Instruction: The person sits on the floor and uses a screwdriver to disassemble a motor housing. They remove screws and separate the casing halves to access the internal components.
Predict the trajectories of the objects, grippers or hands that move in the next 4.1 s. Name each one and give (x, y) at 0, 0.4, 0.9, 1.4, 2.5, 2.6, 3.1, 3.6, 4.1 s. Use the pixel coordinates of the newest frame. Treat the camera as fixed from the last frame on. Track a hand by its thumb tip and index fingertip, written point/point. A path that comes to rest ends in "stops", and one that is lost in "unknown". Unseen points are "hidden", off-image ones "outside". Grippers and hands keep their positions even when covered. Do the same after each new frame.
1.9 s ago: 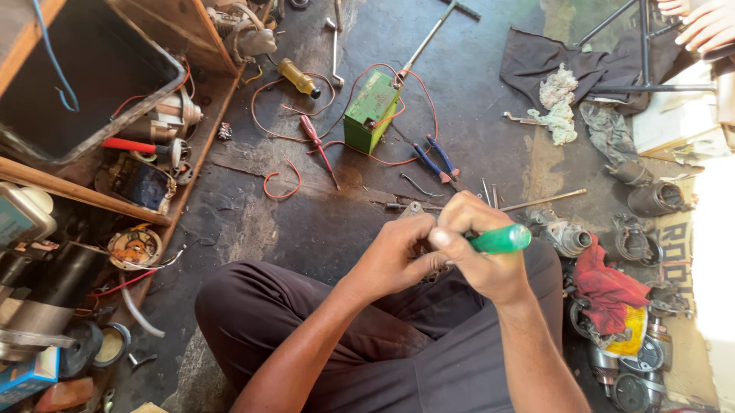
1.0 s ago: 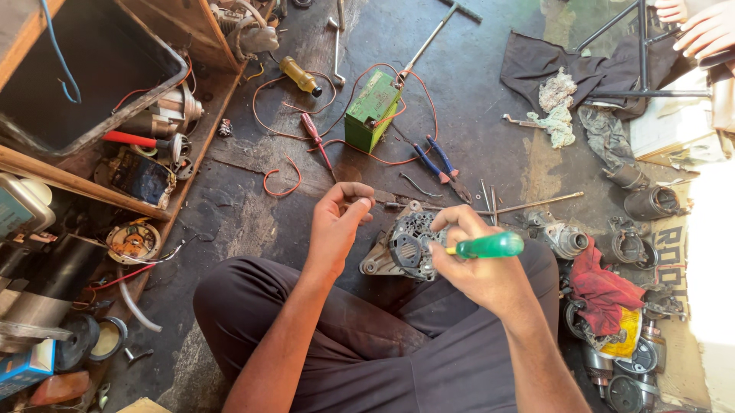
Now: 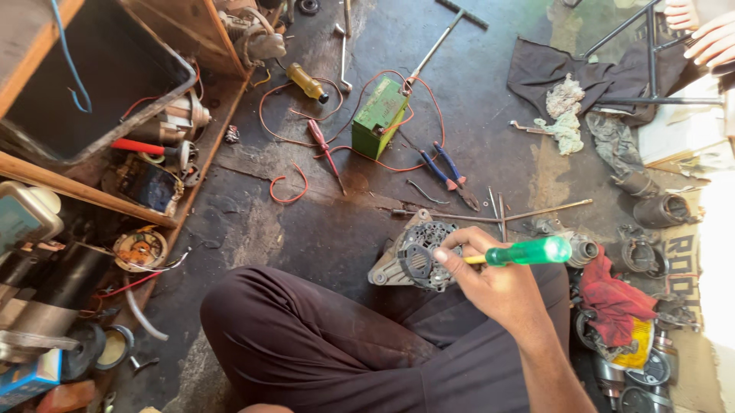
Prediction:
green-handled screwdriver with yellow shaft: (496, 257) (486, 248) (490, 253) (481, 254) (490, 262) (488, 260) (486, 241) (488, 248) (487, 258)
grey metal motor housing (alternator): (419, 252) (425, 253) stops
left hand: outside (431, 268)/(449, 244) (446, 271)/(442, 248) (447, 265)/(435, 254) (447, 269)/(445, 255) (449, 272)/(440, 253) (429, 281)/(433, 254) (438, 276)/(439, 244) (456, 268)/(441, 244)

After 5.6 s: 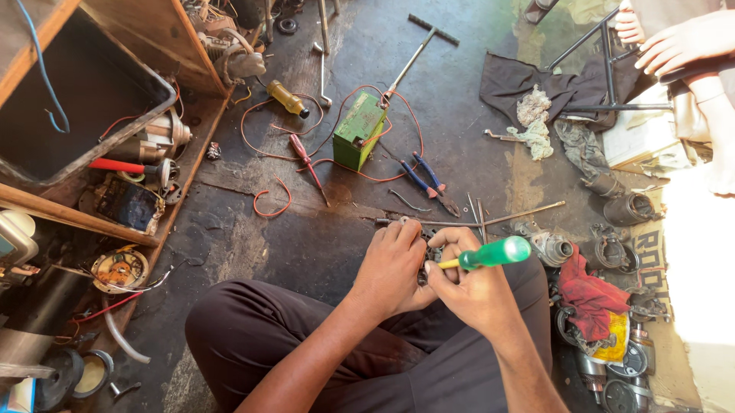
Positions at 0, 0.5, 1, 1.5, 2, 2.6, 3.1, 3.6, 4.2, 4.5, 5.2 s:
green-handled screwdriver with yellow shaft: (469, 260) (467, 268) (461, 264) (458, 252) (452, 254) (453, 253) (466, 248) (515, 264) (505, 289) (497, 293) (500, 270)
left hand: (438, 278)/(419, 254) (434, 283)/(418, 255) (429, 285)/(414, 265) (419, 245)/(413, 241) (422, 244)/(414, 236) (426, 251)/(420, 239) (436, 275)/(422, 256) (413, 287)/(415, 268) (409, 266)/(409, 257) (426, 261)/(418, 250) (350, 218)/(349, 213)
right hand: (426, 267)/(431, 246) (428, 272)/(432, 250) (425, 273)/(428, 254) (416, 246)/(417, 233) (409, 248)/(414, 231) (427, 261)/(426, 255) (424, 268)/(430, 262) (470, 274)/(473, 268) (479, 299)/(476, 302) (475, 304)/(471, 306) (498, 287)/(484, 279)

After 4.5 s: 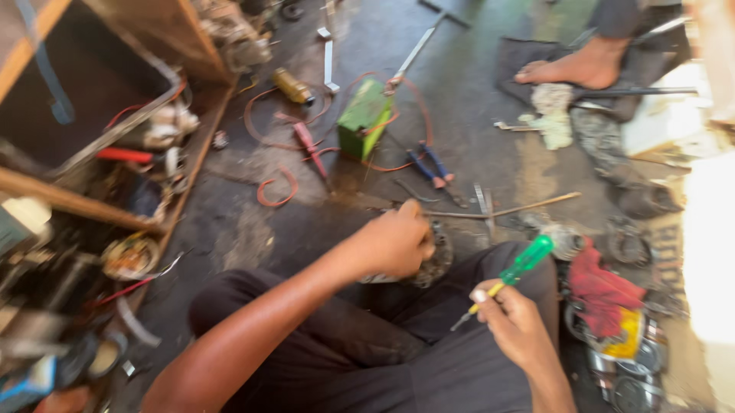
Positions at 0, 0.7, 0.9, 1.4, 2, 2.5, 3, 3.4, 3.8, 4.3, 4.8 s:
green-handled screwdriver with yellow shaft: (502, 285) (505, 262) (484, 273) (405, 269) (474, 295) (477, 287) (516, 288) (465, 263) (459, 255) (473, 243) (464, 259)
grey metal motor housing (alternator): (421, 254) (406, 244) (406, 244) (406, 244) (406, 244) (406, 244) (406, 244) (420, 251) (420, 251) (411, 252) (413, 248)
left hand: (428, 251)/(421, 240) (355, 208)/(354, 203) (398, 193)/(397, 183) (431, 286)/(428, 260) (433, 288)/(440, 248) (445, 284)/(455, 243) (449, 306)/(449, 228) (428, 294)/(402, 206) (432, 289)/(406, 210) (415, 259)/(387, 222) (401, 223)/(393, 215)
right hand: (480, 295)/(475, 297) (502, 279)/(489, 271) (490, 286)/(484, 279) (552, 281)/(564, 280) (523, 306)/(522, 295) (504, 286)/(509, 289) (505, 278)/(494, 285) (461, 252)/(451, 247) (458, 245)/(443, 242) (448, 231)/(450, 248) (462, 260)/(458, 238)

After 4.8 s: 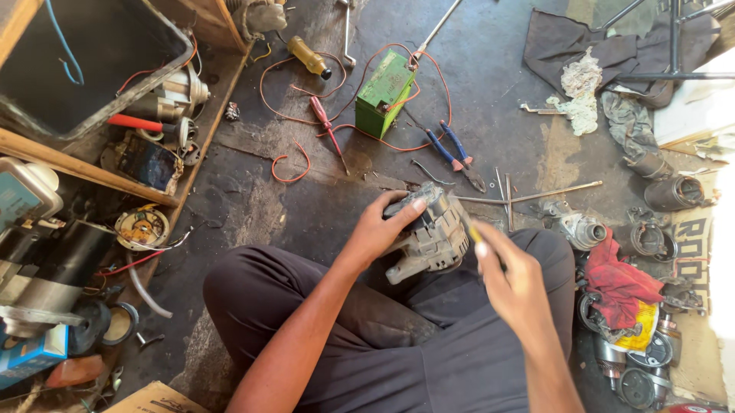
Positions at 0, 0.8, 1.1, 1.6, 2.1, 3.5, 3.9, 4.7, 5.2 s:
green-handled screwdriver with yellow shaft: (482, 247) (457, 264) (450, 265) (482, 249) (487, 226) (452, 320) (462, 358) stops
left hand: (417, 206)/(409, 198) (435, 204)/(427, 175) (430, 199)/(423, 172) (426, 205)/(423, 177) (427, 204)/(424, 177) (429, 208)/(428, 185) stops
right hand: (480, 247)/(477, 224) (453, 261)/(456, 240) (450, 267)/(454, 242) (481, 250)/(477, 230) (491, 228)/(478, 210) (436, 326)/(443, 301) (648, 236)/(628, 218) outside (705, 333)/(651, 285)

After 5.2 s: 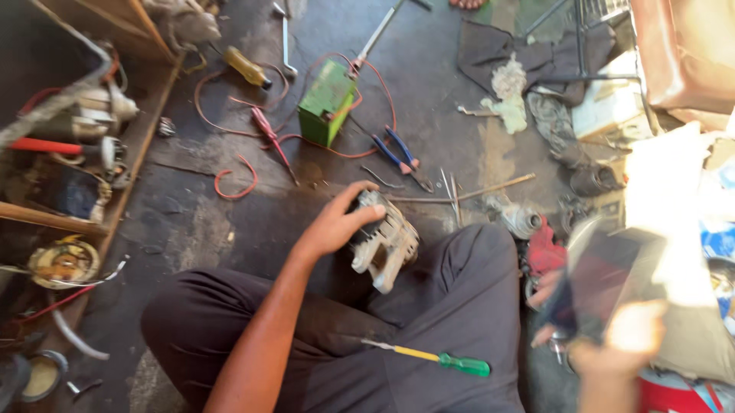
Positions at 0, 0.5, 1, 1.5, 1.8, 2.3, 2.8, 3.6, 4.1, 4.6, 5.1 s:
green-handled screwdriver with yellow shaft: (427, 356) (427, 356) (427, 356) (427, 356) (427, 356) (430, 343) (458, 303) (446, 292) (439, 290) (443, 291) (455, 293)
grey metal motor housing (alternator): (381, 237) (375, 235) (376, 235) (381, 233) (384, 233) (389, 230) (389, 233) (386, 240) (384, 237) (393, 236) (406, 227)
black smartphone: (597, 281) (544, 337) (550, 343) outside (473, 406) stops
left hand: (378, 212)/(375, 191) (367, 206)/(370, 189) (370, 206)/(372, 188) (376, 205)/(374, 187) (380, 205)/(375, 184) (386, 200)/(366, 188) (379, 203)/(361, 194) (380, 276)/(364, 189) (370, 269)/(367, 199) (379, 265)/(385, 202) (402, 257)/(387, 196)
right hand: (626, 301)/(581, 264) (546, 376)/(530, 325) (529, 371)/(533, 333) (495, 405)/(485, 407) (500, 371)/(499, 355) (456, 357)/(454, 341) (471, 326)/(472, 301) (456, 305)/(457, 288) (445, 305)/(444, 287) (452, 305)/(451, 291) (474, 312)/(466, 295)

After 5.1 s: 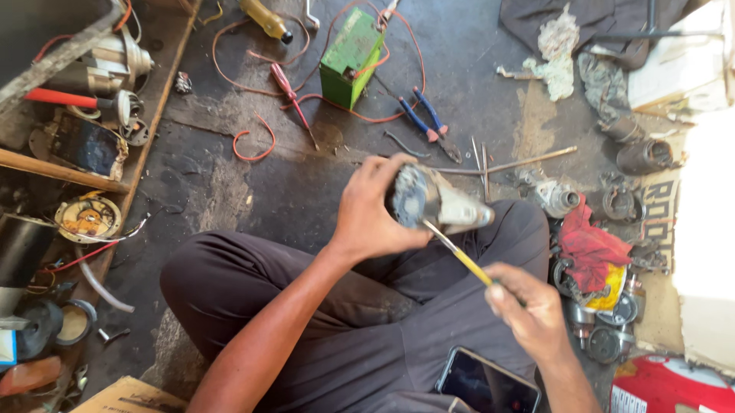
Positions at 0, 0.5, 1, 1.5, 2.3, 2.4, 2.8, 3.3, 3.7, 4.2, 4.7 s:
green-handled screwdriver with yellow shaft: (477, 271) (481, 255) (461, 248) (463, 233) (473, 237) (454, 268) (435, 272) (434, 268) (429, 266) (443, 272) (434, 270)
grey metal motor housing (alternator): (430, 200) (407, 201) (405, 201) (401, 203) (406, 199) (407, 195) (405, 202) stops
left hand: (423, 231)/(411, 165) (401, 188)/(380, 177) (399, 185)/(385, 161) (395, 184)/(383, 162) (391, 166)/(386, 164) (392, 167)/(387, 166) (392, 177)/(380, 168) (400, 202)/(374, 170) (395, 202)/(370, 173) (401, 203)/(370, 173) (405, 197)/(368, 171)
right hand: (496, 291)/(488, 273) (493, 277)/(495, 256) (473, 269)/(475, 248) (477, 250)/(478, 233) (481, 261)/(482, 241) (475, 291)/(474, 269) (450, 293)/(453, 274) (444, 287)/(444, 269) (442, 283)/(438, 267) (458, 292)/(461, 276) (449, 288)/(454, 275)

